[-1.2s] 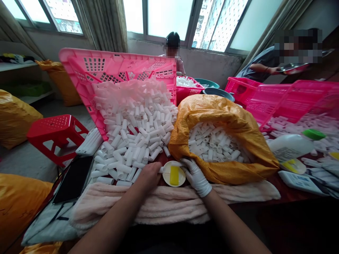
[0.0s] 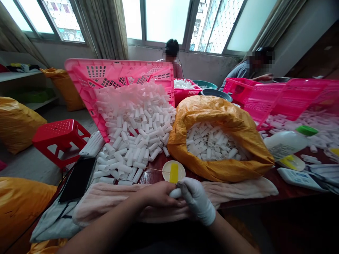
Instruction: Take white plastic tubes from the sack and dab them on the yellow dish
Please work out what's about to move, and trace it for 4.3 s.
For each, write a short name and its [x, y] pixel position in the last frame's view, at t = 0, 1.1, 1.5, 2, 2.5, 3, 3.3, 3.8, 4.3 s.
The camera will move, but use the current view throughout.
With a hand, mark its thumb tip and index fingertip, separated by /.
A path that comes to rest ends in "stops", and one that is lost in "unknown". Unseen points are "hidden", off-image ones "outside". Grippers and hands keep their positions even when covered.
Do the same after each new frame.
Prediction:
white plastic tube cap: hidden [160, 171] [160, 172] [160, 171] [160, 172] [159, 172] [160, 173] [165, 173] [176, 191]
white plastic tube: hidden hidden [178, 158] [176, 162] [176, 163] [176, 163] [177, 163] [174, 171] hidden
left hand: [181, 202]/[181, 198] [158, 172]/[159, 172] [157, 173]/[159, 173] [157, 172]/[160, 173] [158, 173]/[160, 173] [157, 174]/[159, 174] [157, 174]/[161, 174] [163, 175]/[164, 174] [181, 200]/[183, 194]
right hand: [182, 183]/[180, 189] [198, 150]/[198, 151] [181, 161]/[176, 157] [181, 164]/[176, 161] [181, 163]/[177, 160] [181, 165]/[178, 160] [182, 164]/[177, 163] [180, 172]/[177, 168] [182, 184]/[180, 189]

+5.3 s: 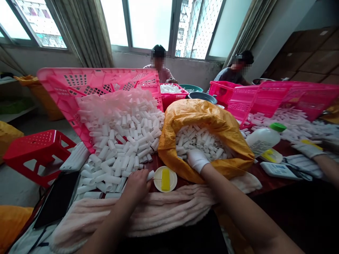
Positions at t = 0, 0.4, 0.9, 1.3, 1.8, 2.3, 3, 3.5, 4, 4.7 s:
white plastic tube cap: [150, 175] [151, 175] [152, 174] [151, 175] [151, 174] [151, 174] [167, 188] [173, 204] hidden hidden
white plastic tube: hidden [168, 171] [165, 170] [166, 174] [165, 180] [163, 188] [174, 183] hidden hidden hidden
left hand: [150, 179]/[149, 178] [152, 178]/[150, 179] [152, 178]/[151, 178] [152, 178]/[150, 178] [151, 178]/[150, 178] [151, 177]/[151, 176] [167, 191]/[162, 191] [182, 218]/[184, 213] [141, 163]/[144, 161] [152, 182]/[150, 176]

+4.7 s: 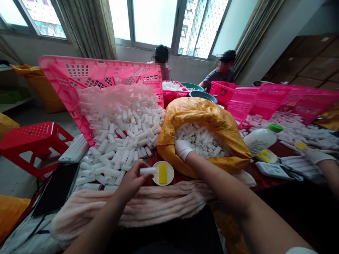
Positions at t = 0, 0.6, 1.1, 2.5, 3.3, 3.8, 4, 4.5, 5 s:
white plastic tube cap: [147, 171] [147, 172] [147, 170] [148, 174] [166, 211] hidden hidden hidden hidden
white plastic tube: hidden [166, 163] [164, 166] [158, 166] [177, 208] hidden hidden hidden hidden
white plastic tube: hidden hidden hidden hidden hidden hidden hidden [174, 160] [170, 167]
left hand: [152, 175]/[149, 170] [145, 175]/[147, 174] [146, 174]/[147, 173] [146, 176]/[150, 168] [149, 212]/[156, 200] unknown
right hand: [171, 139]/[174, 139] [172, 163]/[167, 159] [171, 167]/[164, 164] [165, 168]/[164, 162] [180, 205]/[178, 203] [240, 203]/[237, 199] [193, 148]/[191, 147] [178, 160]/[173, 156] unknown

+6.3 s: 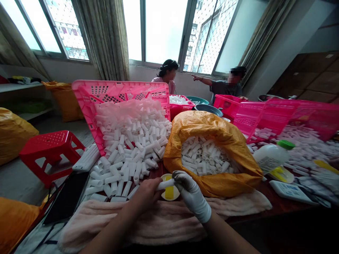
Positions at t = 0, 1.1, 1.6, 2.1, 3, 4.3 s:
white plastic tube: hidden hidden hidden [201, 157] [173, 172] [171, 191]
left hand: [163, 190]/[164, 186] [136, 178]/[135, 175] [151, 182]/[151, 178] [157, 211]/[160, 211] [153, 185]/[155, 179] [156, 184]/[155, 181]

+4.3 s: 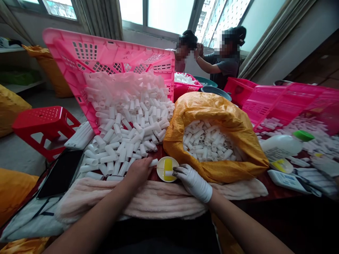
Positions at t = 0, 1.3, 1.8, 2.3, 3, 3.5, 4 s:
white plastic tube cap: [154, 163] [183, 192] hidden hidden hidden hidden hidden
white plastic tube: [169, 174] [195, 192] hidden hidden hidden hidden hidden
white plastic tube cap: hidden hidden hidden [151, 162] [155, 168] stops
white plastic tube: hidden hidden hidden hidden [171, 161] [170, 166] [167, 176]
left hand: [154, 166]/[153, 163] [166, 184]/[167, 179] [145, 152]/[147, 147] [149, 165]/[153, 164] [153, 170]/[156, 169] stops
right hand: [177, 176]/[171, 174] [199, 186]/[196, 184] [237, 196]/[232, 188] unknown

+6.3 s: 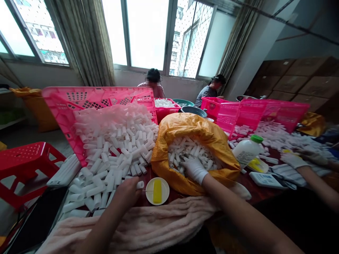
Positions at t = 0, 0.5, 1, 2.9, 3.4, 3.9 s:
left hand: [138, 188]/[139, 187] [142, 194]/[143, 192] [142, 194]/[142, 194] [135, 178]/[136, 175] [141, 189]/[142, 186] [145, 192]/[144, 190]

